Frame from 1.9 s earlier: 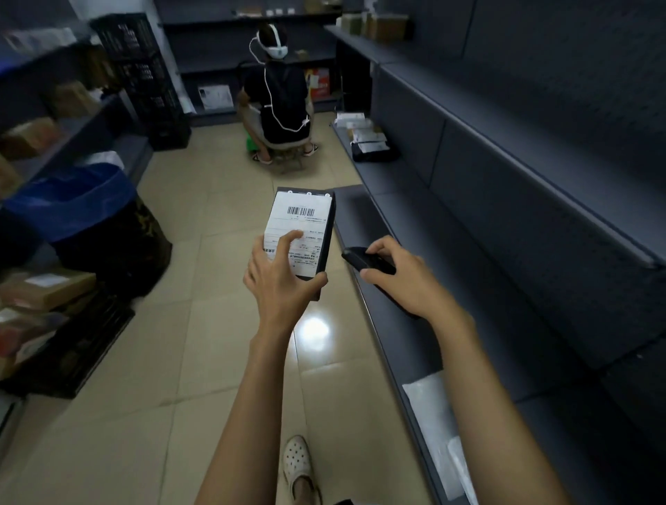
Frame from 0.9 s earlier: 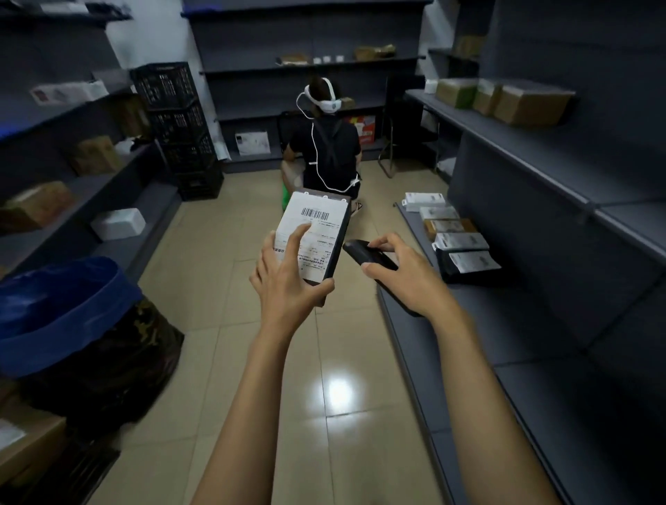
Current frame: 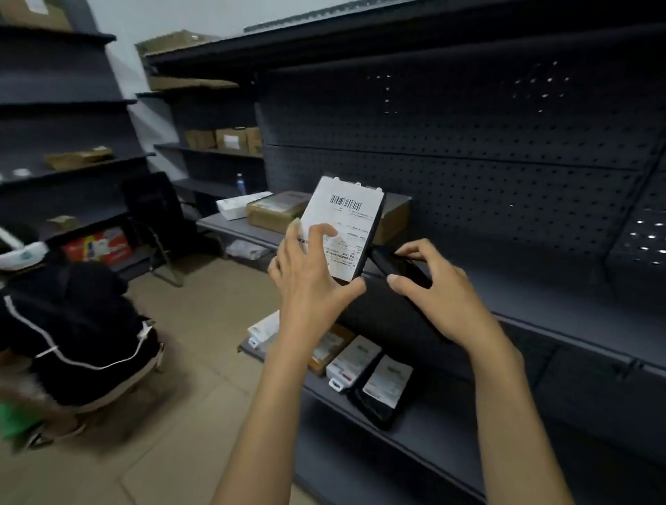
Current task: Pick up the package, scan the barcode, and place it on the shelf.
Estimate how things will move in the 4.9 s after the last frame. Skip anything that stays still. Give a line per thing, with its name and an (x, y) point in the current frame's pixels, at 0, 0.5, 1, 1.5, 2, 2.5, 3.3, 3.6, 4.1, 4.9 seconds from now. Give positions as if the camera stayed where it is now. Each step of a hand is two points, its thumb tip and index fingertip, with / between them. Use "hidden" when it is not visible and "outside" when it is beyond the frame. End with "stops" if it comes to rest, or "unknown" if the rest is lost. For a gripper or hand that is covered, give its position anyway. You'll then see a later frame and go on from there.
black handheld barcode scanner: (404, 271) (485, 253) (511, 252) outside hidden hidden hidden hidden hidden hidden
small black box with white label: (341, 227) (432, 221) (413, 224) (405, 248) hidden hidden hidden hidden hidden hidden
left hand: (361, 280)/(334, 232) (451, 257)/(436, 230) (465, 246)/(461, 221) (568, 462)/(585, 403) unknown
right hand: (390, 274)/(396, 255) (472, 256)/(485, 241) (494, 254)/(511, 240) outside unknown

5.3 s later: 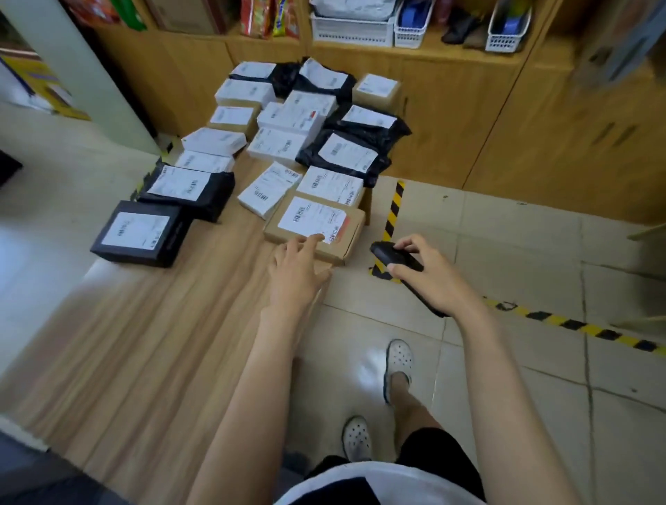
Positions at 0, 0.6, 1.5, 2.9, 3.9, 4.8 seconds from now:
black handheld barcode scanner: (400, 262) (363, 170) (357, 205) (186, 153) (213, 158) (205, 226)
flat brown cardboard box with white label: (313, 225) (320, 225) (300, 251) (147, 206) (169, 210) (184, 301)
left hand: (329, 270)/(318, 236) (301, 240)/(305, 188) (284, 265)/(278, 217) (104, 202)/(116, 227) (131, 204)/(148, 235) (150, 315)/(178, 337)
right hand: (389, 264)/(394, 248) (356, 173)/(358, 165) (349, 208)/(352, 198) (181, 158)/(177, 151) (210, 161)/(201, 161) (206, 232)/(191, 231)

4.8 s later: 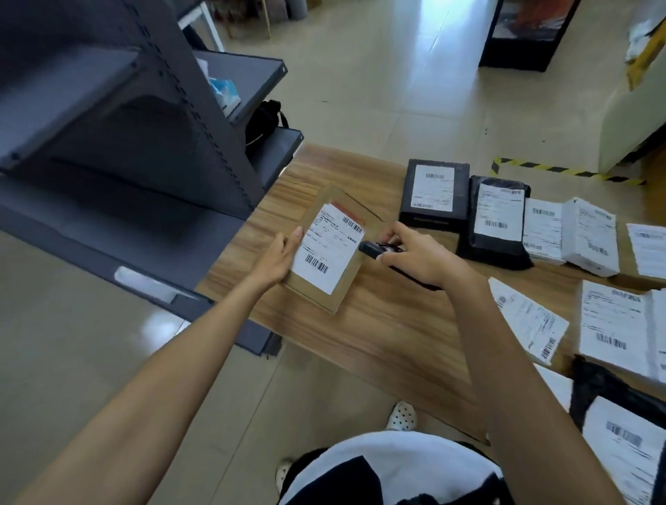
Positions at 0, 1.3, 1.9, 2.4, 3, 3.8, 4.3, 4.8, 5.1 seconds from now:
black handheld barcode scanner: (387, 255) outside outside outside outside outside outside outside outside
flat brown cardboard box with white label: (330, 249) outside outside outside outside outside outside outside outside
left hand: (302, 228)/(296, 251) outside outside outside outside outside outside outside outside
right hand: (375, 258)/(381, 243) outside outside outside outside outside outside outside outside

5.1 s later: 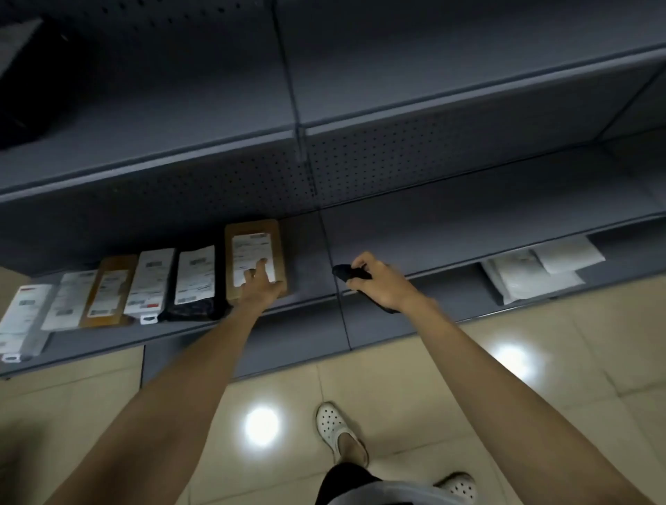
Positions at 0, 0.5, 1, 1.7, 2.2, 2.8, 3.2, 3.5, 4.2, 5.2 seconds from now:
black handheld barcode scanner: (355, 276) outside outside outside outside outside outside outside outside outside
flat brown cardboard box with white label: (255, 260) (243, 252) stops
left hand: (286, 282)/(264, 259) (617, 290)/(625, 252) outside outside outside outside outside outside outside outside
right hand: (347, 281)/(354, 270) outside outside outside outside outside outside outside outside outside

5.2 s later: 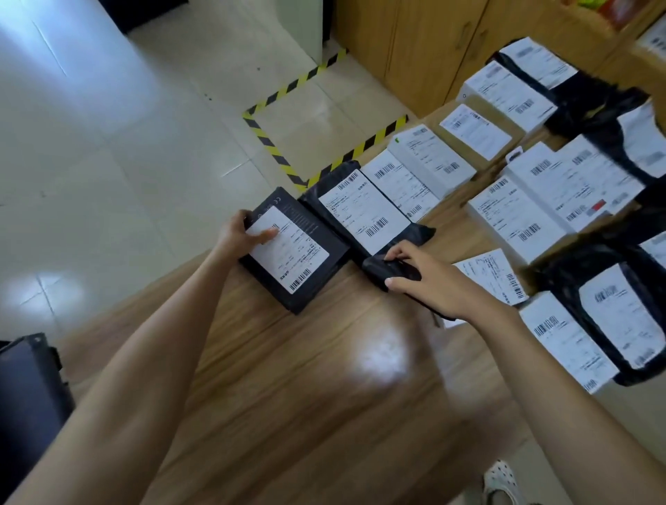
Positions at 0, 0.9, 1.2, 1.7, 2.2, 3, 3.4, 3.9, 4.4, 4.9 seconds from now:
black handheld barcode scanner: (393, 274) (565, 318) outside outside outside outside outside outside hidden hidden
black Wisdom Series box with white label: (291, 250) (377, 317) (476, 325) outside outside outside (595, 419) outside hidden hidden
left hand: (277, 233)/(256, 224) (358, 299)/(312, 272) (442, 292)/(374, 256) unknown
right hand: (386, 280)/(388, 262) (564, 335)/(548, 305) outside/(650, 303) outside outside outside outside outside unknown

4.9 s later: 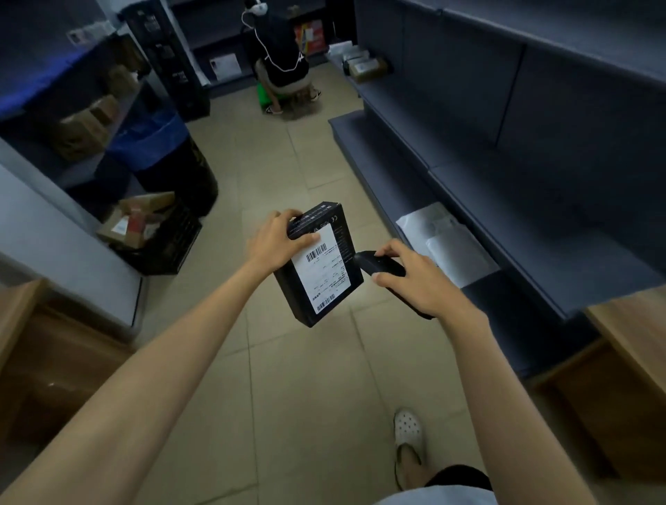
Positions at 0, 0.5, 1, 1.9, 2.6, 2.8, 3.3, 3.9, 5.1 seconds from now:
black handheld barcode scanner: (384, 268) (376, 135) (338, 45) outside outside outside outside outside (287, 4)
black Wisdom Series box with white label: (319, 264) (338, 154) (315, 67) outside outside outside outside outside hidden
left hand: (318, 234)/(302, 215) (339, 130)/(328, 119) (318, 45)/(312, 36) outside outside outside outside outside outside
right hand: (375, 276)/(377, 258) (368, 139)/(373, 131) (332, 49)/(338, 42) outside outside outside outside outside (291, 2)/outside

